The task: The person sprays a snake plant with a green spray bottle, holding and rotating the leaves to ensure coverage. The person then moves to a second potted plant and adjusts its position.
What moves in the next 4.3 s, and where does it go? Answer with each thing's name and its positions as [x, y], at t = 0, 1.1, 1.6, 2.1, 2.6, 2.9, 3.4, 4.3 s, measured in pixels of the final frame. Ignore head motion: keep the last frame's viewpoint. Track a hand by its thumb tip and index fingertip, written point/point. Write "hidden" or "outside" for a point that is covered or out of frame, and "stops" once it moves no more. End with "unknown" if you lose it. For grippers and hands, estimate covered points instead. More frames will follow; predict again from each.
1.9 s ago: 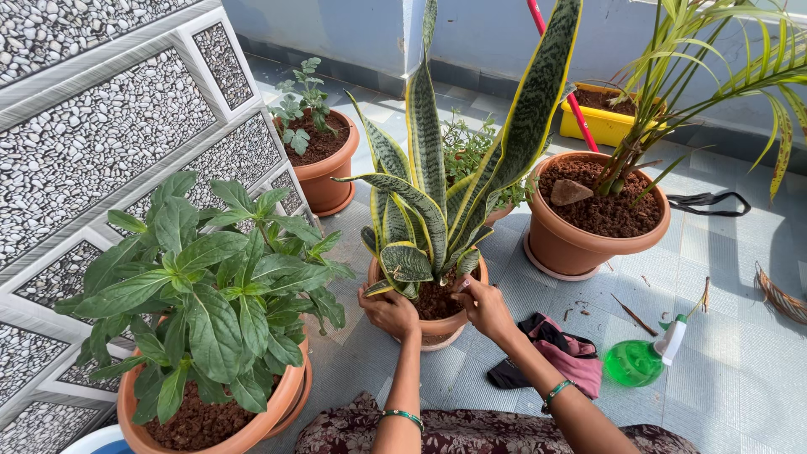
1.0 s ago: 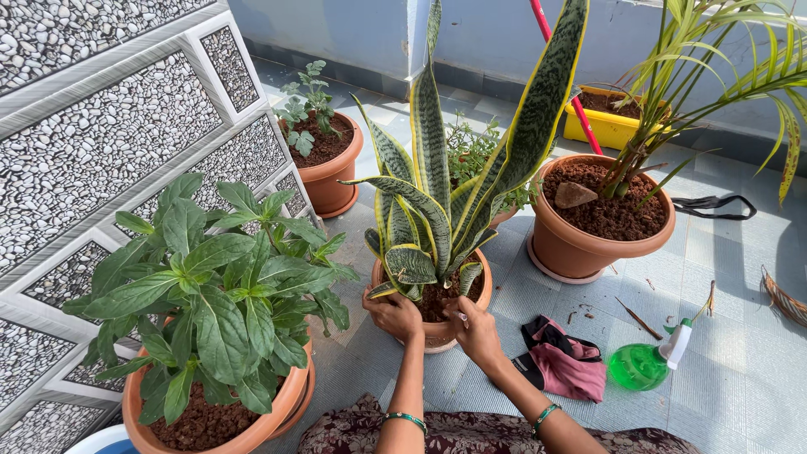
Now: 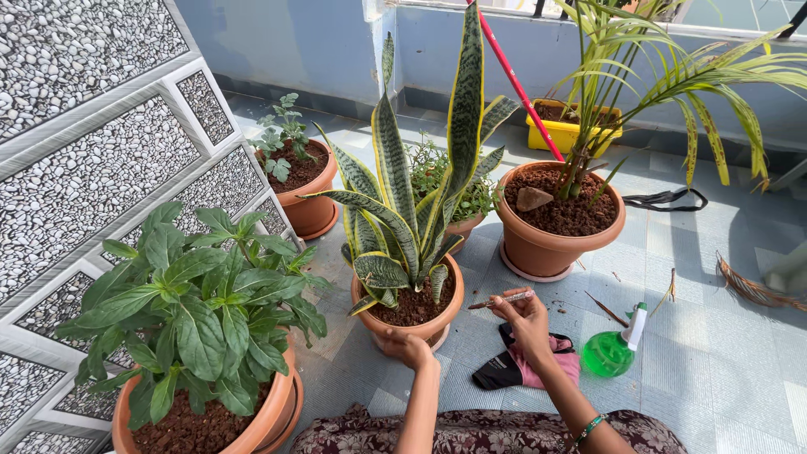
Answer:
small thin metal digging tool: [504, 299] [447, 309] [461, 294] hidden hidden hidden hidden hidden
left hand: [384, 328]/[374, 324] [359, 280]/[359, 287] [346, 293]/[344, 303] [355, 291]/[357, 276] [357, 292]/[356, 280] [358, 292]/[358, 281] stops
right hand: [499, 298]/[503, 295] [434, 310]/[437, 306] [449, 295]/[456, 293] [438, 271]/[436, 267] [447, 266]/[446, 262] [454, 269]/[458, 270] [445, 270]/[445, 265] [452, 270]/[454, 266]

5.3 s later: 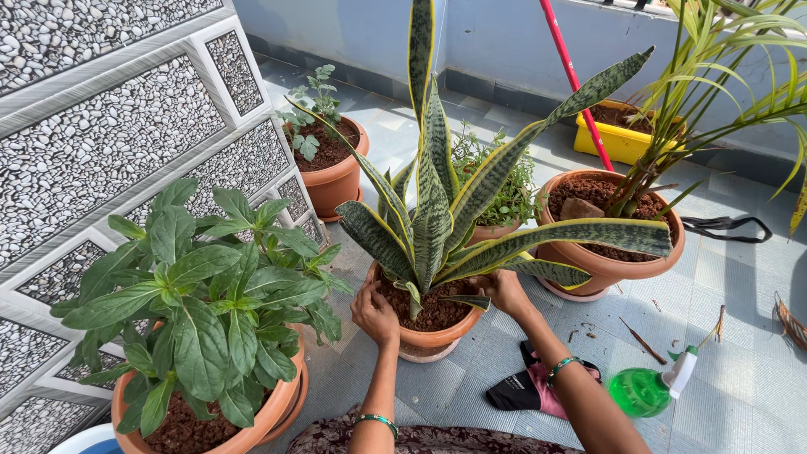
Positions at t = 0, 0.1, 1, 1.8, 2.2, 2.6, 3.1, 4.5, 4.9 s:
right hand: [477, 281]/[479, 279] [478, 277]/[478, 277] [475, 301]/[476, 293] [467, 307]/[468, 299] [474, 299]/[473, 290] [473, 315]/[464, 301] [471, 304]/[469, 292] [486, 277]/[484, 272] [488, 273]/[487, 267]

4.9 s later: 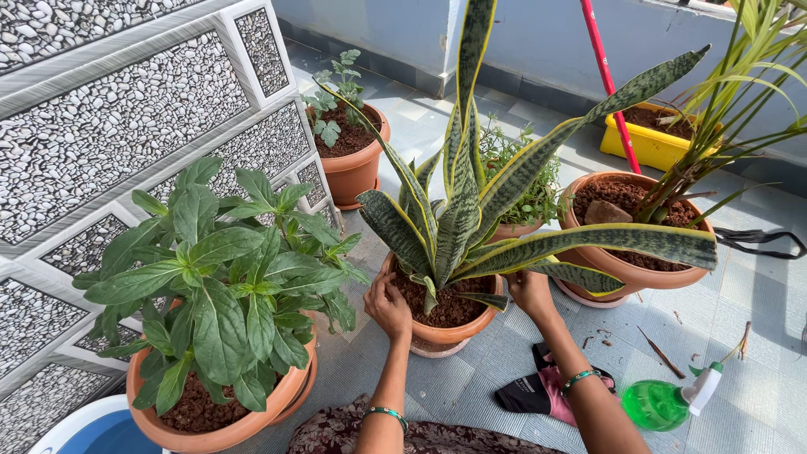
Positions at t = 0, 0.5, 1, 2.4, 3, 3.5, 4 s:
green spray bottle with white nozzle: [664, 404] [664, 404] [664, 404] [596, 372] [579, 363] [577, 358] [564, 358]
right hand: [505, 271]/[503, 265] [502, 273]/[501, 272] [576, 334]/[608, 306] [552, 373]/[544, 354] [541, 360]/[532, 350] [539, 354]/[525, 336] [530, 355]/[515, 339]

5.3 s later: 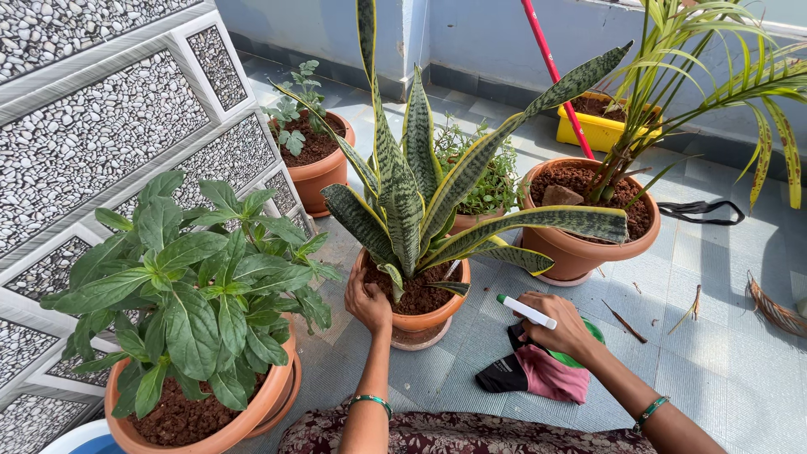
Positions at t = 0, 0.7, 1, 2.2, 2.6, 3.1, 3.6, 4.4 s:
snake plant in terracotta pot: [410, 266] [414, 263] [414, 261] [418, 255] [419, 256] [415, 256] [412, 256] [437, 260]
green spray bottle with white nozzle: [556, 327] [559, 345] [562, 353] [555, 346] [562, 352] [551, 349] [542, 339] [551, 336]
left hand: [368, 286]/[363, 272] [394, 313]/[388, 312] [376, 302]/[384, 302] [397, 316]/[422, 315] [391, 306]/[408, 303] [370, 283]/[384, 294] [381, 303]/[384, 300] [381, 262]/[384, 259]
right hand: [527, 325]/[516, 310] [527, 332]/[521, 324] [534, 347]/[525, 329] [527, 333]/[520, 323] [528, 338]/[524, 329] [525, 336]/[514, 326] [517, 328]/[506, 318] [524, 329]/[514, 315]

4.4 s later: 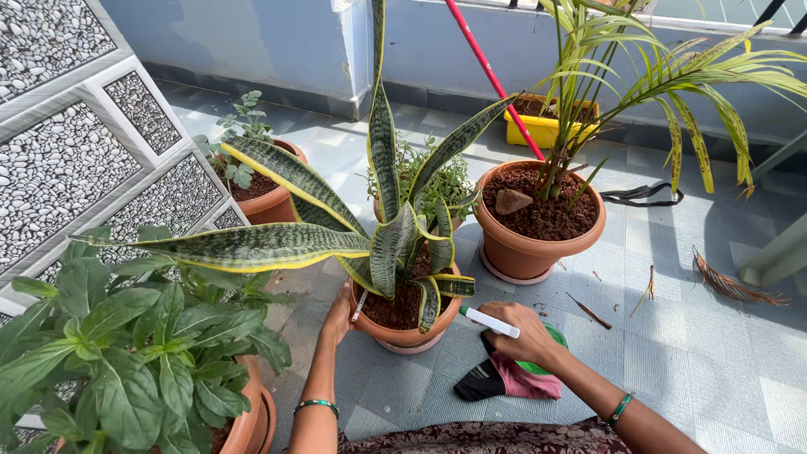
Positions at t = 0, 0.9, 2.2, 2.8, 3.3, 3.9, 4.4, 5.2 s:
snake plant in terracotta pot: [403, 271] [409, 286] [406, 282] [406, 282] [407, 276] [407, 272] [410, 277] [414, 291]
green spray bottle with white nozzle: [518, 337] [543, 328] [524, 342] [513, 372] [508, 384] [508, 381] [507, 374] [520, 350]
left hand: [347, 282]/[350, 278] [417, 267]/[374, 245] [413, 231]/[395, 223] [410, 252]/[392, 232] [396, 264]/[388, 264] [393, 279]/[368, 288] [396, 273]/[389, 268] [407, 215]/[402, 219]
right hand: [492, 333]/[481, 321] [511, 317]/[497, 302] [493, 320]/[478, 302] [483, 350]/[469, 330] [482, 365]/[468, 342] [478, 361]/[472, 351] [480, 351]/[471, 339] [494, 327]/[478, 305]

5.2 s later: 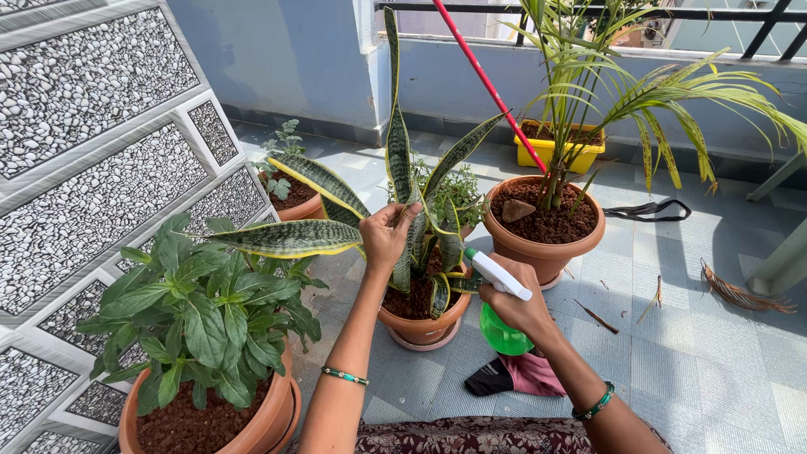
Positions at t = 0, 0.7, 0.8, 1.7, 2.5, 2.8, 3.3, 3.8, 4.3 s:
green spray bottle with white nozzle: [506, 309] [514, 332] [521, 338] [531, 351] [526, 338] [527, 346] [529, 355] [530, 342] [531, 320]
left hand: [415, 205]/[412, 211] [416, 251]/[388, 234] [427, 276]/[399, 264] [430, 263]/[446, 273] [443, 304]/[442, 282] [440, 302]/[441, 284] [442, 307]/[446, 297] [448, 298]/[432, 289] [463, 231]/[439, 215]
right hand: [484, 291]/[471, 273] [491, 318]/[479, 305] [498, 328]/[483, 313] [499, 333]/[498, 328] [497, 323]/[490, 318] [498, 332]/[496, 329] [499, 342]/[491, 338] [508, 326]/[502, 318] [513, 303]/[505, 291]

